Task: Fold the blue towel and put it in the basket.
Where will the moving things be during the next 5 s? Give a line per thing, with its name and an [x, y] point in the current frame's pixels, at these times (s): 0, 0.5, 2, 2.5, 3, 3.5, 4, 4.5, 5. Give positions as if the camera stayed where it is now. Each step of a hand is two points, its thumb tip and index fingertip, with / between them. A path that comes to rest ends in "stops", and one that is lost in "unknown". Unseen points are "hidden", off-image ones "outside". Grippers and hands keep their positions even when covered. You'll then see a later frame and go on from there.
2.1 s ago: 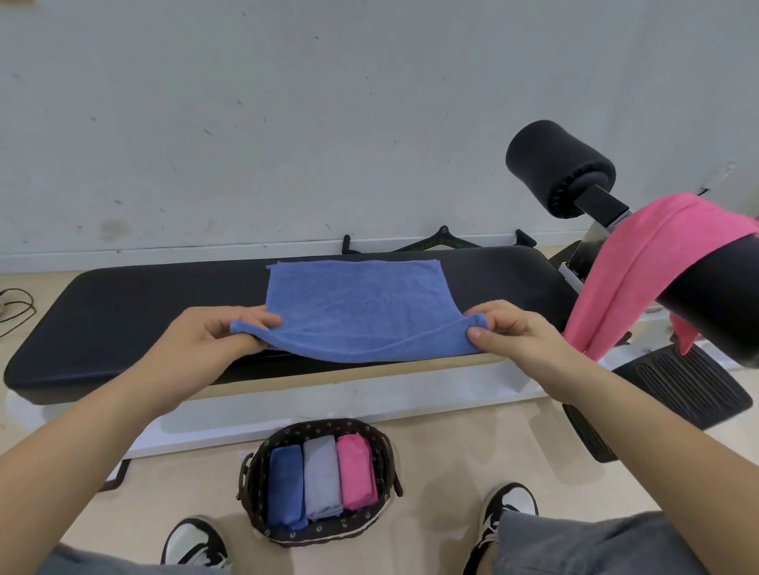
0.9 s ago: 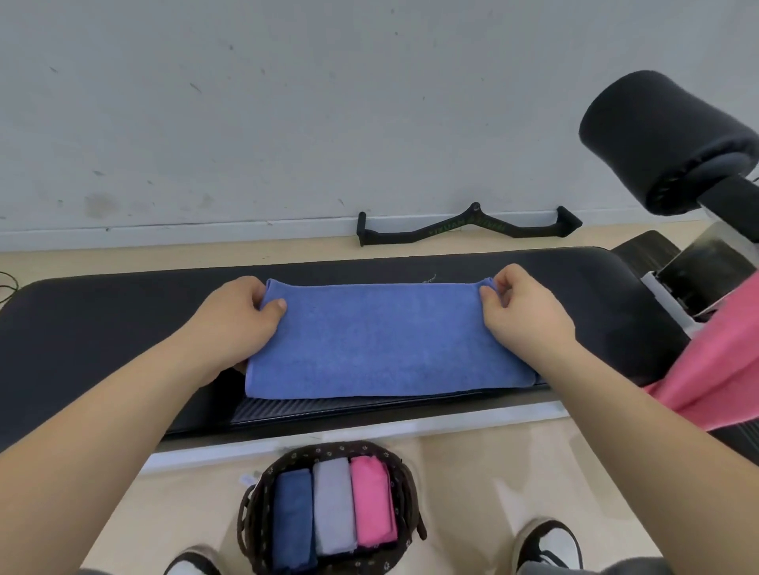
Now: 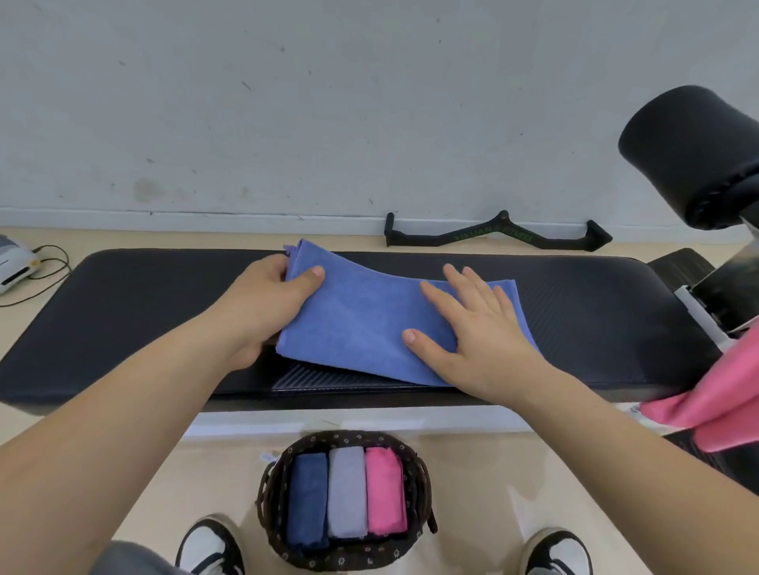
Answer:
blue towel: [385, 322] [366, 328] [427, 338] [426, 333] [445, 343] [463, 340] [420, 412] [371, 521] [320, 495]
left hand: [322, 268]/[326, 276] [336, 265]/[329, 272] [411, 324]/[386, 335] [414, 306]/[397, 303] [439, 300]/[438, 294] [469, 344]/[456, 338] [452, 406]/[430, 372] [383, 496]/[392, 453] [324, 474]/[336, 455]
right hand: [415, 333]/[421, 282] [342, 360]/[357, 316] [440, 344]/[445, 296] [424, 371]/[430, 293] [436, 354]/[444, 316] [490, 325]/[472, 334] [452, 384]/[429, 390] [393, 510]/[371, 494] [320, 531]/[326, 508]

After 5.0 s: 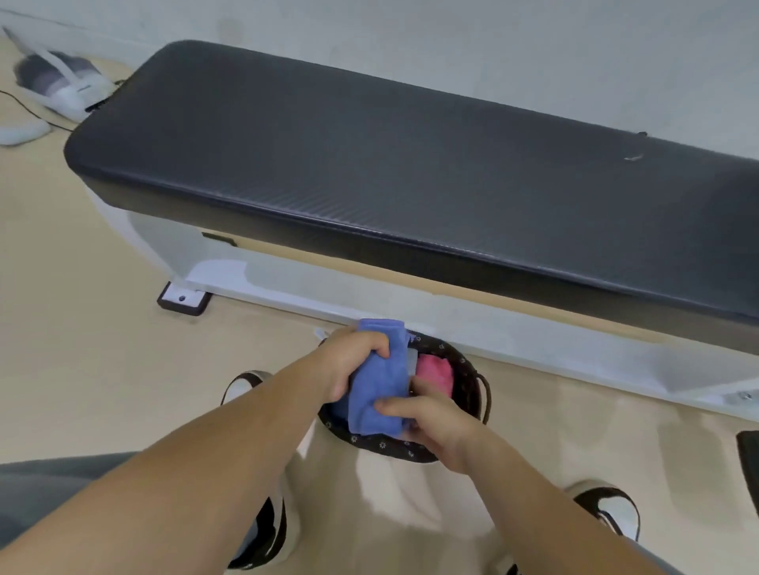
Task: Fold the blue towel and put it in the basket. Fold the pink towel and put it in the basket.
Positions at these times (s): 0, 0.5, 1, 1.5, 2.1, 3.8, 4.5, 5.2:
blue towel: [379, 377] [361, 365] [369, 360] [356, 360] [358, 375] hidden [366, 402] [366, 402]
pink towel: hidden hidden hidden hidden hidden outside [570, 213] [549, 273]
left hand: [390, 357]/[401, 345] [362, 385]/[373, 351] [365, 402]/[375, 377] [359, 409]/[374, 347] [343, 399]/[370, 350] outside outside/[731, 173] [601, 232]/[678, 174]
right hand: [376, 410]/[381, 393] [366, 406]/[357, 394] [369, 413]/[357, 389] [355, 403]/[360, 393] [389, 395]/[382, 397] unknown

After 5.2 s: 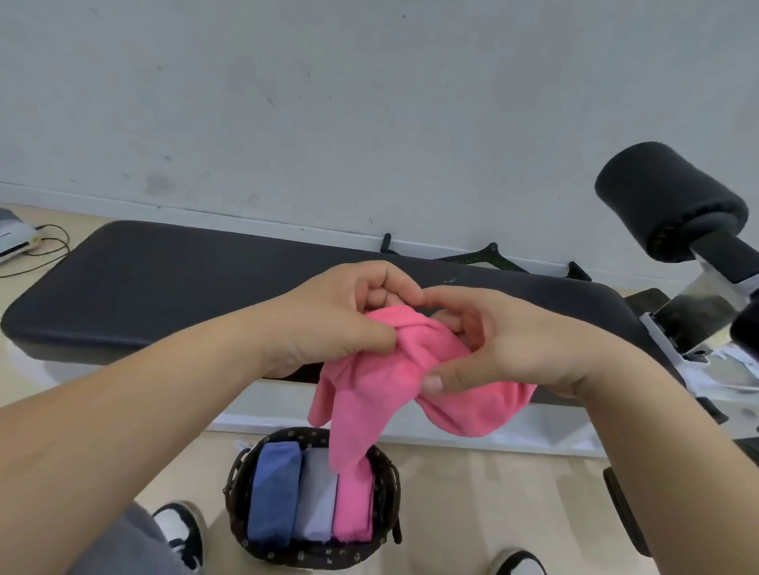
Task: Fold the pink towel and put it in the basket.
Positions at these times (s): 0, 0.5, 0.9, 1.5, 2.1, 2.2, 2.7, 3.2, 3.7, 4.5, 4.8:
pink towel: [397, 368] [388, 389] [419, 400] [370, 433] [437, 424] [467, 438] [461, 413] [403, 422] [406, 349] [430, 322] [421, 319]
left hand: [383, 349]/[418, 313] [407, 316]/[403, 370] [403, 401]/[397, 378] [429, 371]/[428, 342] [443, 321]/[416, 319] [476, 318]/[441, 320] [423, 310]/[350, 311] [311, 302]/[316, 306] [314, 278]/[274, 301] [262, 274]/[253, 271] [246, 231]/[254, 231]
right hand: [420, 386]/[393, 315] [438, 332]/[466, 339] [475, 365]/[509, 355] [451, 362]/[464, 327] [484, 390]/[535, 376] [522, 402]/[567, 386] [563, 438]/[549, 421] [554, 384]/[550, 373] [546, 304]/[542, 309] [341, 299]/[353, 272] [323, 285]/[343, 259]

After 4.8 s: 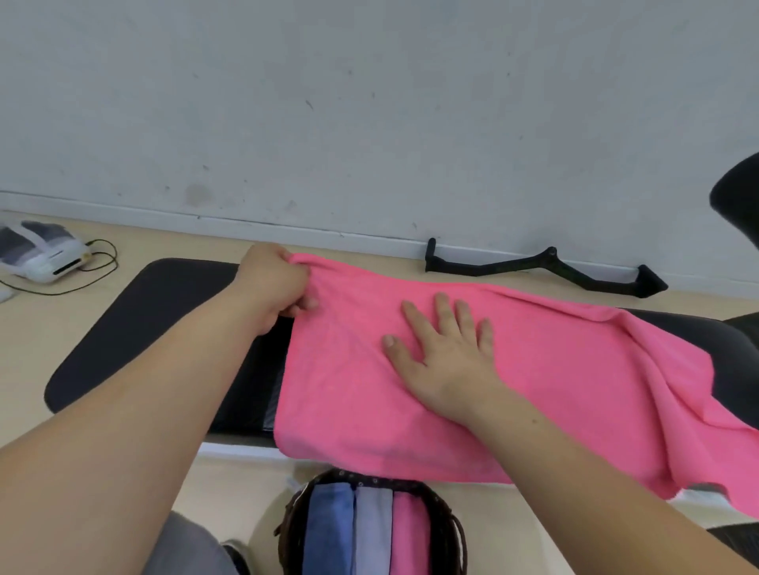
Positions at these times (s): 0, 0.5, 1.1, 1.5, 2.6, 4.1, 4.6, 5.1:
pink towel: [504, 379] [494, 378] [466, 382] [446, 377] [554, 409] [580, 413] [619, 450] [505, 390]
left hand: [296, 271]/[305, 271] [307, 328]/[301, 302] [444, 375]/[444, 338] [560, 366]/[579, 353] [688, 270]/[685, 262] [701, 340]/[701, 354] [757, 298]/outside [419, 262]/[426, 279]
right hand: [387, 339]/[405, 300] [352, 367]/[373, 316] [508, 335]/[506, 336] [650, 371]/[670, 405] [732, 375]/[742, 414] outside outside [470, 435]/[470, 451]

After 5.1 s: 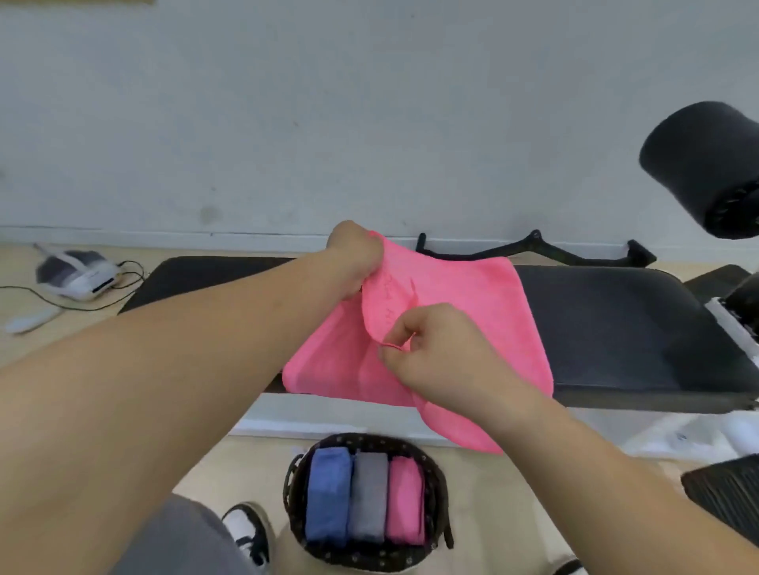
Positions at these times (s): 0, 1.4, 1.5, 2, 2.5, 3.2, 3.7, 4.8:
pink towel: [433, 326] [413, 350] [413, 350] [413, 355] [410, 354] [402, 352] [401, 350] [338, 430]
left hand: [370, 237]/[372, 248] [369, 324]/[329, 320] [367, 333]/[329, 332] [352, 340]/[336, 330] [342, 338]/[316, 342] [295, 340]/[293, 351] [294, 347]/[288, 353] [254, 340]/[261, 355]
right hand: [391, 351]/[390, 361] [473, 317]/[495, 340] [445, 298]/[452, 304] [420, 290]/[424, 287] [434, 264]/[440, 268] [404, 254]/[409, 259] [412, 254]/[410, 260] [491, 371]/[487, 349]

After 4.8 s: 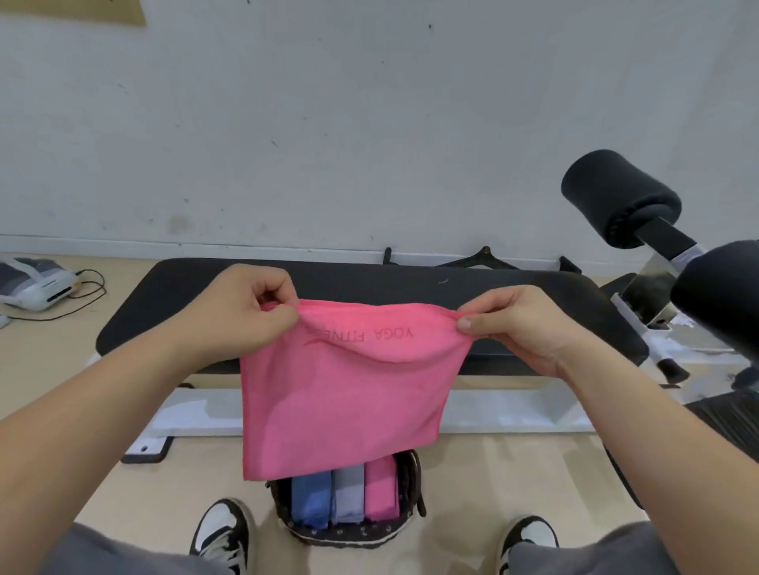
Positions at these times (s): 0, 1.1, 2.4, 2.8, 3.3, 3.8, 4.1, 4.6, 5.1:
pink towel: [350, 382] [376, 359] [389, 340] [384, 321] [386, 309] [384, 305] [383, 304] [388, 317] [385, 314]
left hand: [282, 313]/[291, 323] [314, 323]/[289, 317] [314, 274]/[322, 279] [322, 263]/[321, 249] [373, 391]/[375, 340] [354, 340]/[356, 334] [291, 334]/[297, 341] [304, 298]/[313, 305] [319, 294]/[306, 270]
right hand: [462, 334]/[458, 321] [469, 332]/[465, 321] [474, 299]/[465, 282] [458, 271]/[450, 253] [413, 379]/[409, 319] [403, 366]/[398, 334] [463, 355]/[445, 355] [476, 304]/[481, 315] [454, 282]/[452, 292]

